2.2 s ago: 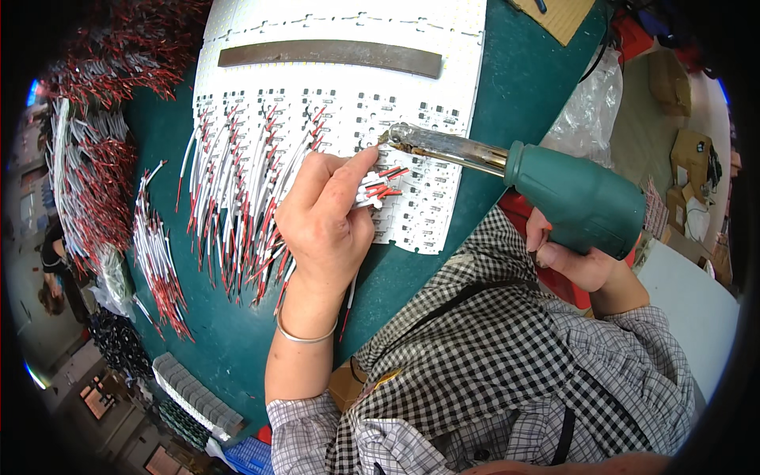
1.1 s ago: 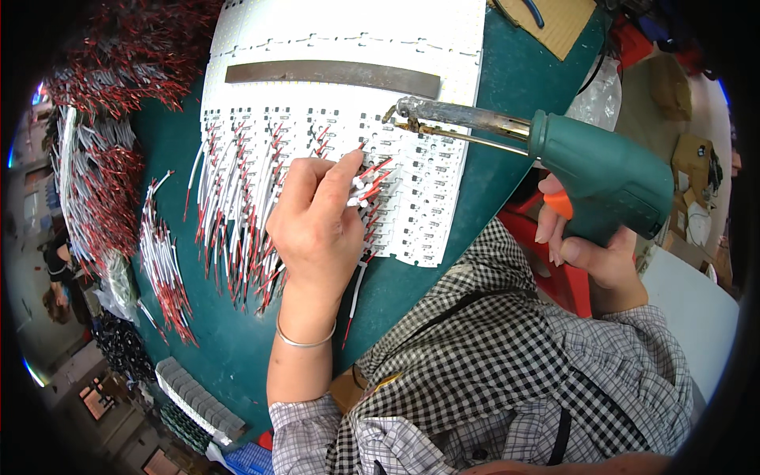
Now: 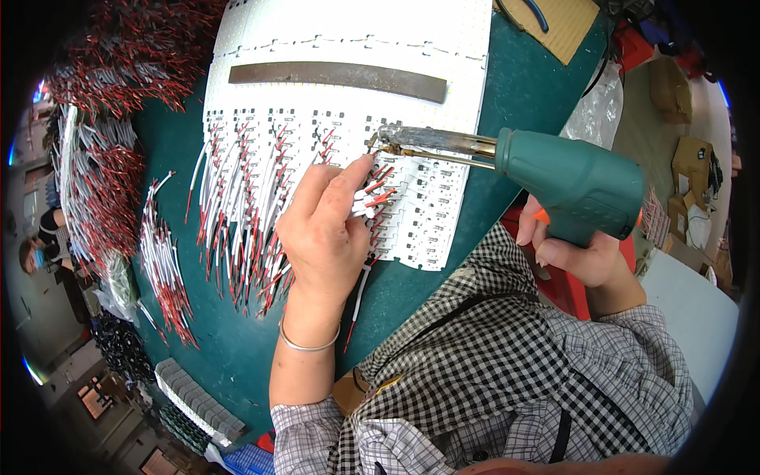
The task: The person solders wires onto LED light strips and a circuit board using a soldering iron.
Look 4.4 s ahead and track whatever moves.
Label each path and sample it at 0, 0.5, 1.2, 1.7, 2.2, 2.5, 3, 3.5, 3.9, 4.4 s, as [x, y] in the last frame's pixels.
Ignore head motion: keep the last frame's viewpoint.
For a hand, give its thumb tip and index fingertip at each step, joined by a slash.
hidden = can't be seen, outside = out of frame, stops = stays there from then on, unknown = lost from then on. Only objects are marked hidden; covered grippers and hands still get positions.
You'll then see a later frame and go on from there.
green soldering gun: [550, 175] [539, 179] [581, 179] [559, 197] [584, 146] [621, 126] [602, 145] [593, 146] [585, 147] [566, 160]
bunch of red and white wires: [366, 201] [366, 201] [375, 202] [386, 207] [382, 204] [315, 205] [341, 169] [370, 186] stops
left hand: [337, 206]/[364, 159] [338, 207]/[363, 159] [348, 201]/[378, 155] [356, 205]/[378, 157] [359, 212]/[381, 163] [313, 181]/[313, 162] [315, 182]/[331, 121] [334, 187]/[357, 150] [343, 186]/[363, 146] [345, 197]/[365, 145]
right hand: [542, 252]/[529, 200] [529, 248]/[521, 220] [565, 257]/[553, 209] [543, 258]/[537, 219] [570, 234]/[561, 165] [599, 220]/[599, 158] [583, 233]/[581, 165] [578, 235]/[569, 166] [575, 238]/[560, 167] [557, 243]/[547, 188]

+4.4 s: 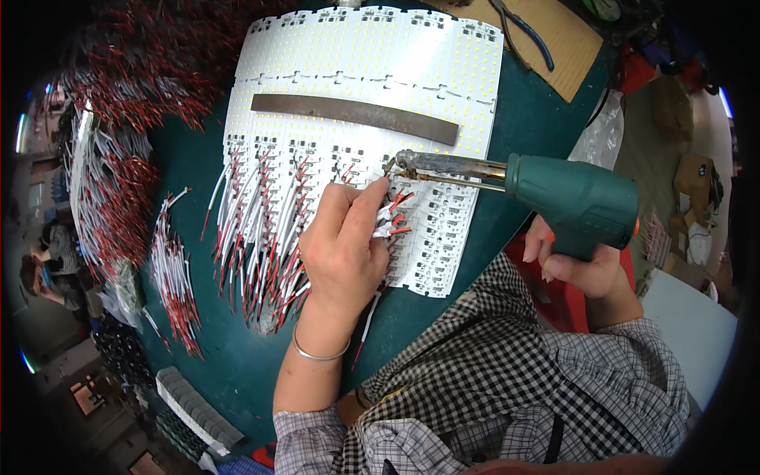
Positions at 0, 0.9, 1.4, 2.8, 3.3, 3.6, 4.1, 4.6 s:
green soldering gun: [557, 194] [580, 174] [583, 201] [658, 206] [577, 272] [567, 277] [558, 277] [564, 274]
bunch of red and white wires: [385, 221] [385, 222] [383, 217] [380, 309] [408, 316] [412, 321] stops
left hand: [357, 225]/[378, 179] [355, 229]/[385, 182] [360, 218]/[389, 175] [404, 296]/[379, 283] [385, 308]/[407, 281] [387, 314]/[408, 286] [390, 314]/[413, 283] [395, 316]/[412, 285]
right hand: [548, 268]/[539, 219] [568, 255]/[558, 193] [567, 272]/[558, 215] [624, 276]/[631, 209] [566, 334]/[550, 282] [558, 334]/[542, 285] stops

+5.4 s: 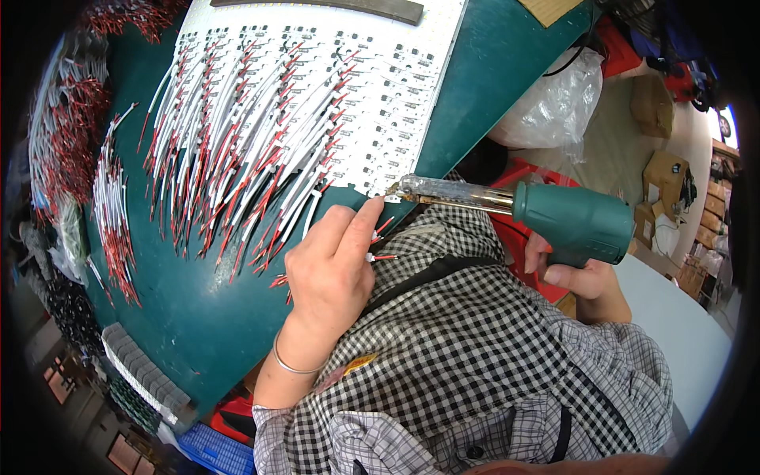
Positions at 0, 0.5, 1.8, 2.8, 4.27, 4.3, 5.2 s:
green soldering gun: [559, 217] [559, 217] [564, 193] [577, 172] [595, 177] [597, 177] [578, 177]
bunch of red and white wires: [373, 249] [375, 249] [352, 245] [360, 248] [379, 245] [378, 247] [362, 211]
left hand: [350, 237]/[375, 201] [353, 237]/[376, 204] [336, 218]/[362, 185] [336, 225]/[364, 189] [352, 226]/[377, 192] [351, 229]/[378, 193] [343, 195]/[360, 167]
right hand: [550, 281]/[534, 217] [546, 289]/[536, 213] [553, 268]/[533, 198] [568, 261]/[540, 192] [580, 255]/[560, 184] [582, 252]/[561, 182] [569, 256]/[540, 191]

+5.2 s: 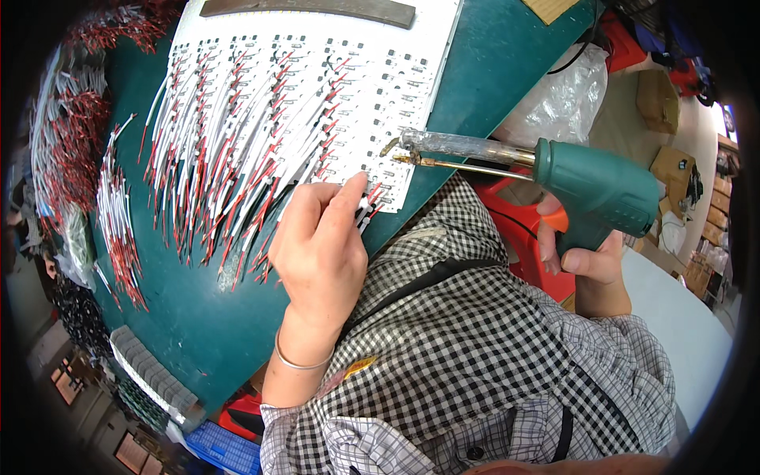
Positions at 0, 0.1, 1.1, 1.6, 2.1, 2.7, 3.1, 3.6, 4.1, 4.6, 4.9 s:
green soldering gun: [581, 182] [578, 182] [554, 192] [559, 194] [580, 200] [559, 218] [557, 224] [602, 173] [591, 175] [579, 179] [568, 188]
bunch of red and white wires: [360, 218] [364, 213] [369, 213] [371, 213] [370, 211] [379, 217] [380, 216] [375, 214] [364, 166] [371, 165] [374, 167]
left hand: [341, 202]/[356, 175] [340, 213]/[357, 182] [338, 212]/[366, 183] [338, 215]/[367, 184] [350, 211]/[371, 183] [354, 209]/[373, 185] [345, 217]/[375, 185] [359, 213]/[377, 186] [337, 200]/[360, 169] [347, 198]/[363, 172] [353, 194]/[368, 172]
right hand: [569, 264]/[542, 196] [568, 263]/[540, 195] [540, 272]/[525, 195] [547, 261]/[531, 191] [565, 268]/[548, 212] [544, 284]/[533, 225] [543, 274]/[535, 246] [581, 257]/[568, 170] [572, 269]/[559, 184] [567, 261]/[540, 194] [551, 269]/[535, 196]

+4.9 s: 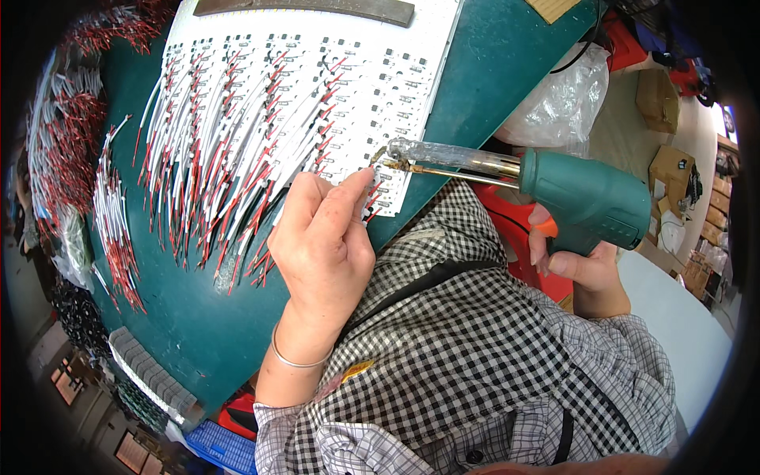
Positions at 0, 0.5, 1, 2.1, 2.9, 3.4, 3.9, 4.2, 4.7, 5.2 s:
green soldering gun: [569, 191] [557, 191] [596, 166] [583, 208] [605, 105] [587, 118] [584, 111] [593, 117] [605, 151] [597, 192]
bunch of red and white wires: hidden hidden hidden hidden [117, 241] [128, 208] [124, 285] [106, 291] [244, 243] [367, 223]
left hand: [351, 197]/[365, 174] [355, 196]/[366, 175] [355, 192]/[367, 174] [367, 190]/[382, 173] [139, 227]/[132, 224] [133, 205]/[127, 214] [99, 278]/[92, 275] [91, 272]/[91, 260] [258, 204]/[255, 192] [347, 196]/[368, 161]
right hand: [551, 273]/[536, 198] [546, 262]/[533, 196] [584, 251]/[564, 170] [563, 273]/[555, 207] [585, 200]/[575, 111] [565, 206]/[558, 125] [563, 199]/[555, 127] [569, 205]/[559, 131] [581, 235]/[584, 155] [577, 276]/[569, 189]

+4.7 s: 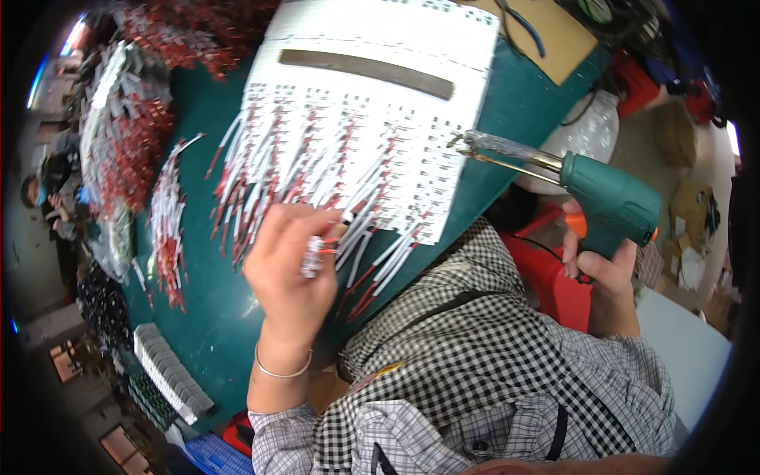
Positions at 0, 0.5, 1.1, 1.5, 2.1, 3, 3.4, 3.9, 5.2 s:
green soldering gun: [598, 192] [594, 227] [581, 223] [576, 220] [567, 218] [595, 227] [586, 233] [574, 238] [596, 196]
bunch of red and white wires: [317, 251] [411, 249] [417, 252] [414, 252] [413, 252] [399, 242] [400, 237] [406, 241] [412, 220]
left hand: [329, 225]/[332, 214] [396, 229]/[415, 202] [400, 238]/[420, 204] [396, 241]/[416, 202] [399, 247]/[417, 200] [394, 233]/[418, 198] [401, 230]/[426, 202] [408, 223]/[425, 203] [394, 207]/[409, 188]
right hand: [581, 263]/[582, 197] [577, 297]/[572, 227] [568, 295]/[560, 226] [562, 293]/[557, 222] [555, 276]/[548, 221] [577, 290]/[568, 227] [567, 291]/[557, 243] [558, 293]/[550, 244] [581, 271]/[570, 205]

